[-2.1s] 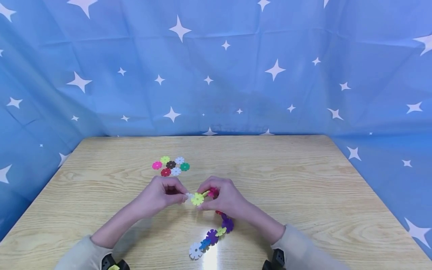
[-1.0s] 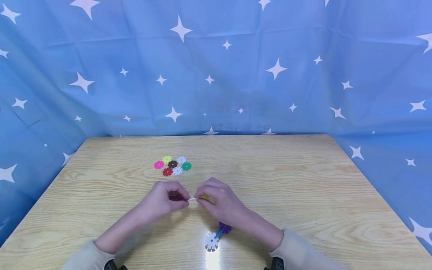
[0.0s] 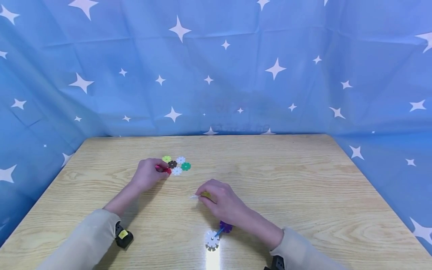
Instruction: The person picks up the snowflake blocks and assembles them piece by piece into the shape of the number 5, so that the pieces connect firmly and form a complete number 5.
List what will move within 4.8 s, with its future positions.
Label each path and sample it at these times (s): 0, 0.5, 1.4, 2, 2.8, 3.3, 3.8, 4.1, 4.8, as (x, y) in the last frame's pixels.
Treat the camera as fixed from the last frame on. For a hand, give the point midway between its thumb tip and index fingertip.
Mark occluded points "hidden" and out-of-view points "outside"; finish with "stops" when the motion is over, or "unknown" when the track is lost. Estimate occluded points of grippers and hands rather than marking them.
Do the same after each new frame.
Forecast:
multicolored snowflake block chain: (225, 227) (226, 227) (227, 221) (229, 223) (225, 225) (232, 187) (233, 188) (235, 189) (235, 182)
white snowflake block: (194, 197) (195, 195) (197, 189) (198, 192) (196, 191) (197, 192) (200, 191) (203, 192) hidden
red snowflake block: (167, 171) (163, 181) (186, 190) (190, 193) (189, 192) (190, 195) (193, 193) (196, 194) (201, 195)
left hand: (173, 172) (172, 184) (190, 189) (194, 191) (195, 191) (194, 193) (196, 192) (198, 194) (170, 167)
right hand: (203, 199) (204, 197) (205, 190) (205, 194) (203, 194) (202, 195) (199, 197) (198, 199) (204, 198)

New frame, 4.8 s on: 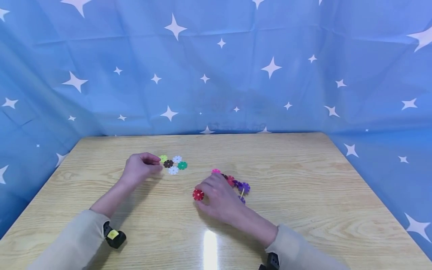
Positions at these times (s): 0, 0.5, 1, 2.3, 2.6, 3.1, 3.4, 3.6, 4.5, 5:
multicolored snowflake block chain: (231, 181) (225, 176) stops
pink snowflake block: (154, 164) (155, 163) (156, 174) (185, 194) (185, 194) (187, 197) stops
left hand: (166, 166) (161, 164) (162, 177) (190, 195) (190, 196) (190, 200) (191, 200) (192, 201) (192, 200) (177, 176)

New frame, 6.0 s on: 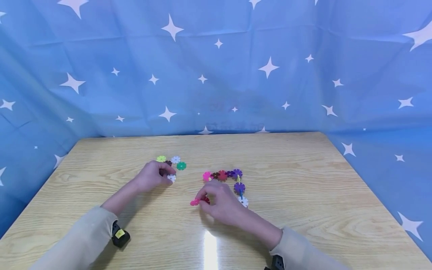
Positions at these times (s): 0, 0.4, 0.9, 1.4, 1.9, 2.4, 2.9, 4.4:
white snowflake block: (171, 178) (170, 182) (168, 185) (168, 191) (175, 199) (177, 198) (180, 199) (183, 202)
left hand: (178, 179) (178, 184) (177, 188) (177, 191) (181, 198) (184, 195) (186, 196) (189, 201)

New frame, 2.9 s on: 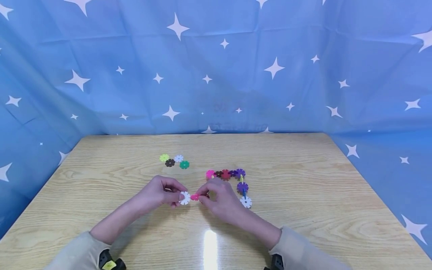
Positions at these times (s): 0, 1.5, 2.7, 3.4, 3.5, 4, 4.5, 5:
pink snowflake block: (195, 197) (195, 200) (193, 200) (197, 197) (198, 197) (199, 200) (201, 200) (202, 202)
white snowflake block: (184, 198) (188, 201) (187, 200) (189, 199) (189, 199) (190, 201) (193, 203) (194, 204)
left hand: (190, 196) (193, 200) (192, 199) (191, 198) (192, 198) (191, 196) (176, 166) (176, 164)
right hand: (202, 199) (201, 202) (198, 202) (196, 203) (195, 204) (195, 206) (198, 207) (199, 209)

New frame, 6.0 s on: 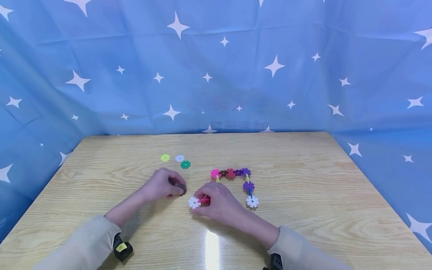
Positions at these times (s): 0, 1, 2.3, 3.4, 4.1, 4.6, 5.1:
multicolored snowflake block chain: (231, 174) (230, 174) (226, 173) (224, 172) (225, 173) (224, 169) (220, 165)
red snowflake block: (206, 200) (206, 201) (207, 202) (212, 208) (214, 206) hidden hidden
pink snowflake block: (203, 200) (203, 201) (203, 203) (209, 209) hidden hidden hidden
white snowflake block: (194, 202) (195, 204) (195, 207) (201, 214) (201, 216) (204, 216) (207, 212)
brown snowflake block: (182, 189) (184, 198) (187, 202) (193, 210) (194, 208) (197, 210) (200, 209)
left hand: (189, 189) (189, 200) (189, 204) (196, 212) (196, 210) (187, 205) (169, 160)
right hand: (198, 207) (200, 208) (198, 212) (204, 217) (202, 212) (205, 212) (210, 209)

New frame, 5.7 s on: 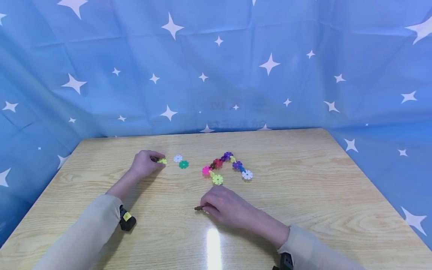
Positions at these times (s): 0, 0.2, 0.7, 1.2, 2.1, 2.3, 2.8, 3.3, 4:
yellow snowflake block: (162, 160) (161, 165) (163, 185) (173, 198) (185, 207) (186, 206) (187, 204) stops
left hand: (169, 161) (169, 167) (170, 186) (180, 197) (191, 204) (192, 203) (193, 201) stops

